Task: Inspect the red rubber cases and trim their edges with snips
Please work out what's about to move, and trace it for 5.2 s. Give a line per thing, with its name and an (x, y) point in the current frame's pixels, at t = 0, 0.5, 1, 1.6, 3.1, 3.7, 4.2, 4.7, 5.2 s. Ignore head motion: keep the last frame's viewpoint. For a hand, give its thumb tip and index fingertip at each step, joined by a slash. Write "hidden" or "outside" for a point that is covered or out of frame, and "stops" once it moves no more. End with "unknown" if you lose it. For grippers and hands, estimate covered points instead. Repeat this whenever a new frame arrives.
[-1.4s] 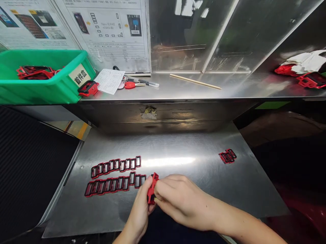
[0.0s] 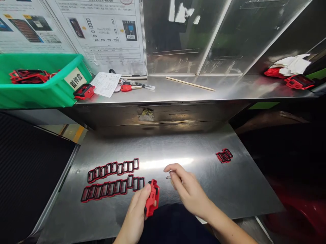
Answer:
red and black rubber case: (152, 198) (153, 200) (149, 202) (152, 201) (151, 209) (160, 223) (153, 210) (157, 212) (153, 213)
left hand: (149, 184)/(154, 193) (151, 185)/(152, 210) (153, 188)/(149, 220) (149, 185)/(154, 215) (123, 221)/(145, 218) (155, 209)/(165, 223) (147, 211)/(157, 219) (151, 215)/(159, 220) (147, 202)/(159, 214)
right hand: (170, 175)/(162, 176) (172, 206)/(159, 201) (169, 197)/(161, 175) (161, 199)/(154, 185) (158, 240)/(165, 220) (163, 238)/(168, 225) (180, 238)/outside (159, 231)/(164, 187) (179, 194)/(173, 201)

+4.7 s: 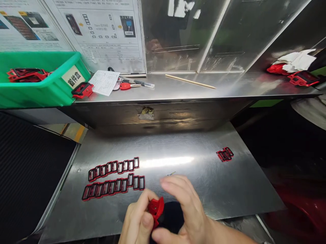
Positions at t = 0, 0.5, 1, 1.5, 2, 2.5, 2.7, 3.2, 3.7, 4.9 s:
red and black rubber case: (156, 211) (150, 213) (156, 213) (154, 203) (151, 198) (151, 199) (150, 199) (149, 217) (154, 196) (159, 185)
left hand: (149, 215)/(158, 219) (146, 202)/(158, 213) (154, 201)/(164, 215) (147, 206)/(160, 201) (143, 214)/(155, 195) (144, 218)/(155, 195) (143, 223)/(153, 191) (146, 195)/(158, 228) (150, 185)/(167, 197) (158, 177)/(165, 192)
right hand: (158, 231)/(162, 187) (178, 194)/(172, 200) (176, 197)/(170, 194) (170, 215)/(168, 214) (167, 219)/(154, 214) (163, 216)/(154, 217) (171, 223)/(163, 228) (167, 203)/(152, 197) (160, 179)/(165, 196) (164, 171)/(164, 186)

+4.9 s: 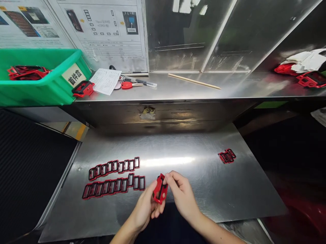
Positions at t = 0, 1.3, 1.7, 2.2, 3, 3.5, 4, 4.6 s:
red and black rubber case: (160, 189) (143, 159) stops
red and black rubber case: (223, 158) (225, 155) (201, 151) (176, 188) (170, 196) (166, 202) (167, 203) (164, 206)
left hand: (159, 179)/(166, 195) (147, 160)/(141, 165) (153, 162)/(152, 171) (164, 178)/(170, 181) (164, 187)/(164, 193) (153, 181)/(164, 186) (155, 186)/(161, 190) (155, 183)/(164, 198)
right hand: (165, 174)/(165, 188) (220, 156)/(223, 156) (198, 153)/(197, 155) (177, 195)/(174, 200) (176, 205)/(171, 209) (169, 219)/(162, 213) (165, 191)/(169, 208) (175, 215)/(166, 199)

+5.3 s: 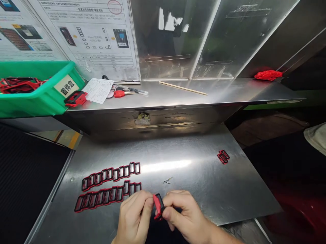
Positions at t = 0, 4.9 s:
red and black rubber case: (158, 206) outside
right hand: (164, 214)/(164, 227) outside

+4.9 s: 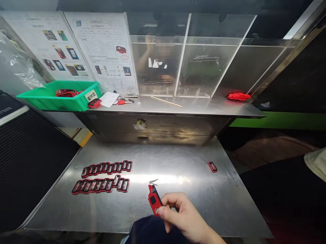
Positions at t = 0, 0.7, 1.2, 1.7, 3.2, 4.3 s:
red and black rubber case: (155, 201) (146, 196) (149, 189) (147, 191) (148, 193) (144, 196)
right hand: (156, 209)/(160, 220) (148, 206)/(157, 217) (152, 195)/(157, 212) (149, 197)/(158, 212) (148, 198)/(159, 213) (145, 202)/(155, 215)

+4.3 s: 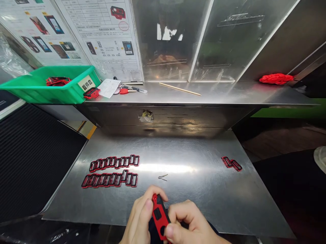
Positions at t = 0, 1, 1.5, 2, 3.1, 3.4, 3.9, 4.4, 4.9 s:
red and black rubber case: (160, 217) (161, 208) (166, 204) (163, 206) (159, 210) (163, 204) (160, 213) (159, 214) (154, 200)
left hand: (148, 197)/(165, 206) (150, 199)/(159, 191) (151, 198)/(157, 193) (154, 202)/(158, 192) (148, 194)/(154, 186) (158, 209)/(162, 190) (158, 197)/(157, 219) (158, 193)/(150, 220) (154, 186)/(147, 208)
right hand: (164, 235)/(175, 240) (170, 212)/(175, 231) (177, 194)/(182, 213) (175, 203)/(178, 221) (169, 222)/(168, 232) (169, 205)/(172, 216) (165, 198)/(170, 212) (165, 196)/(170, 214) (157, 220)/(156, 223)

